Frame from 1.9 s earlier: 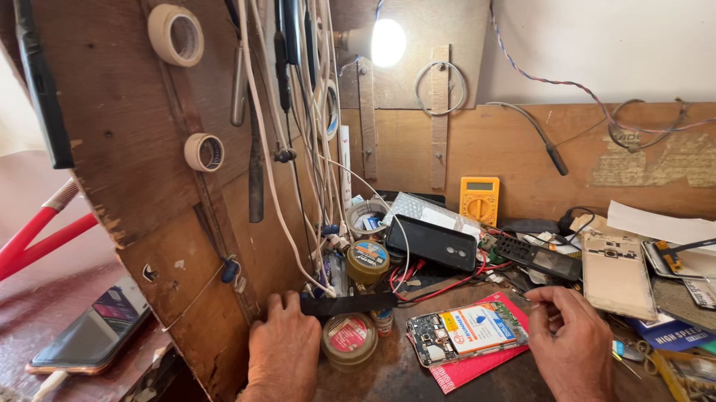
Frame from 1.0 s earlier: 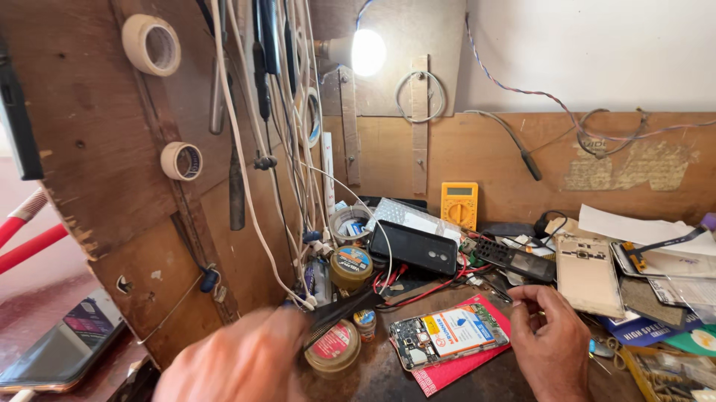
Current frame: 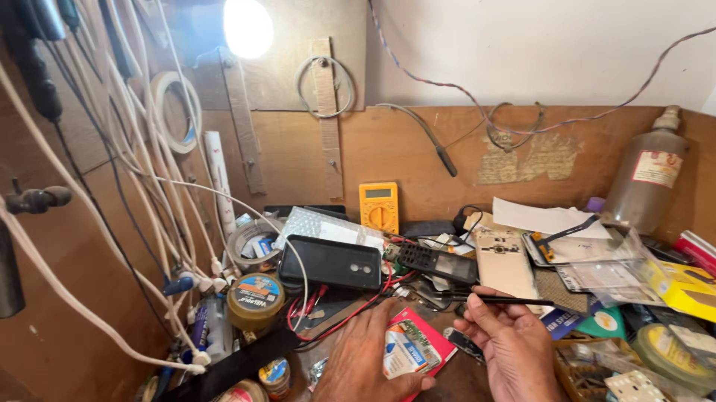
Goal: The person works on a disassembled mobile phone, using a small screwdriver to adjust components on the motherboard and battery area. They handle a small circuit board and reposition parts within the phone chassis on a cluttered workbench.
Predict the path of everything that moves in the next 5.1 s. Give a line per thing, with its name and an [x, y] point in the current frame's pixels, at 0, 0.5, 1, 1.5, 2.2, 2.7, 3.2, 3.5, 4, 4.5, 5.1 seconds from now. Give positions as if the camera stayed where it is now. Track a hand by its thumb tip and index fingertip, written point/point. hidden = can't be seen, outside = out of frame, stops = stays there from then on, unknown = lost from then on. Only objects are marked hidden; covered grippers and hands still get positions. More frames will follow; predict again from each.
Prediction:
thin black tweezers: [498, 299] [489, 309] [472, 312] [467, 313] [467, 311] [466, 310] [473, 309] [469, 309] stops
left hand: [428, 382]/[396, 300] [422, 372]/[393, 295] [431, 367]/[391, 285] [429, 366]/[396, 289] [429, 366]/[405, 293] [430, 364]/[404, 291] [427, 364]/[402, 290] [427, 360]/[405, 294] stops
right hand: [478, 302]/[478, 292] [460, 307]/[462, 306] [447, 313]/[447, 308] [445, 313]/[442, 309] [443, 311]/[440, 308] [443, 313]/[441, 309] [449, 307]/[447, 304] [444, 309]/[444, 305] stops

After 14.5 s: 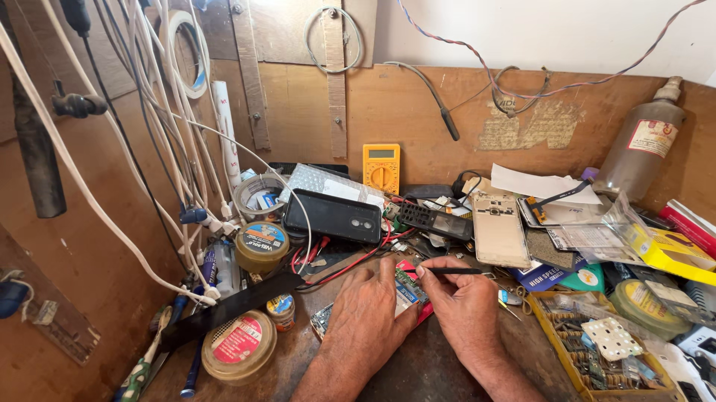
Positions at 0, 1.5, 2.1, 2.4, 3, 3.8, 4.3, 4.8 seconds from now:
thin black tweezers: [443, 270] [444, 271] [444, 270] [444, 270] [461, 264] [519, 287] [488, 358] [531, 355]
right hand: [421, 270]/[421, 269] [420, 272]/[420, 269] [420, 271]/[420, 268] [420, 270]/[420, 269] [434, 261]/[435, 255] [484, 290]/[484, 278] [472, 349]/[472, 340] [504, 331]/[509, 317]

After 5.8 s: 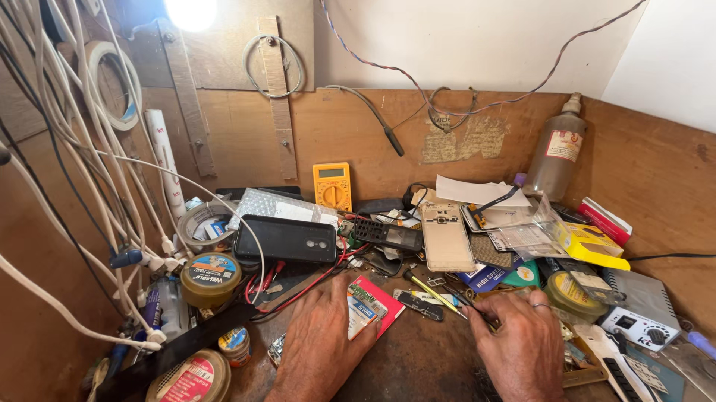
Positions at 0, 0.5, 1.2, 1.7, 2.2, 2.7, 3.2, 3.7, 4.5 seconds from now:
opened smartphone with orange and white battery: [331, 325] [336, 322] [357, 313] [375, 273] [354, 274] [344, 277] [341, 279] [344, 283] [340, 287]
thin black tweezers: [479, 312] [479, 319] [478, 330] stops
left hand: [375, 326]/[350, 276] [373, 329]/[340, 265] [390, 333]/[357, 258] [335, 265]/[306, 251] [344, 273]/[349, 273] [329, 277]/[329, 266] [355, 291]/[327, 257] [355, 297]/[328, 260] [352, 298]/[326, 265]
right hand: [467, 311]/[482, 310] [469, 306]/[488, 298] [400, 292]/[384, 299] [436, 277]/[422, 277] [407, 289]/[401, 287] [412, 285]/[391, 297] [400, 297]/[388, 307] [397, 300]/[387, 304] [391, 308]/[385, 305]

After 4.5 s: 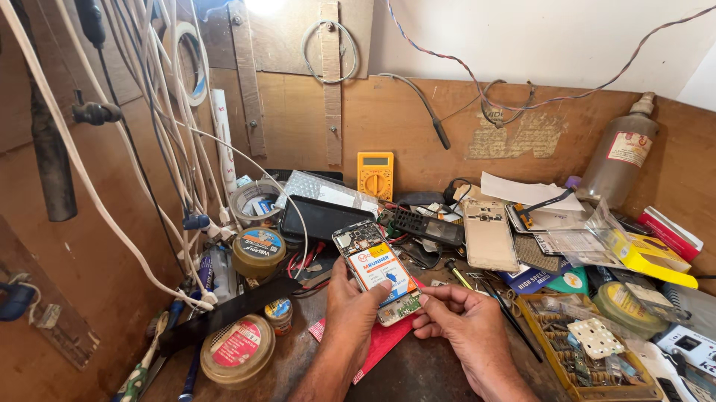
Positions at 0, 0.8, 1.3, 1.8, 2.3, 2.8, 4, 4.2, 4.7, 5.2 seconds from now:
opened smartphone with orange and white battery: [377, 272] [377, 271] [378, 309] [382, 311] [388, 315] [386, 317] [392, 304] stops
flat red packet: [378, 338] [378, 338] [378, 338] [398, 338] [418, 323] [415, 326] [420, 318] stops
left hand: [389, 283]/[365, 250] [389, 283]/[367, 249] [380, 300]/[386, 275] [388, 317]/[369, 277] [406, 356]/[361, 316] [409, 367]/[366, 308] [418, 301]/[382, 281] [411, 301]/[386, 288] [397, 298]/[384, 293] [387, 300]/[387, 281]
right hand: [426, 297]/[420, 294] [428, 296]/[422, 292] [467, 279]/[453, 288] [493, 274]/[479, 273] [487, 273]/[476, 277] [484, 274]/[477, 277] [459, 306]/[475, 298] [456, 308]/[472, 299] [453, 311]/[471, 302] [457, 290]/[463, 281]

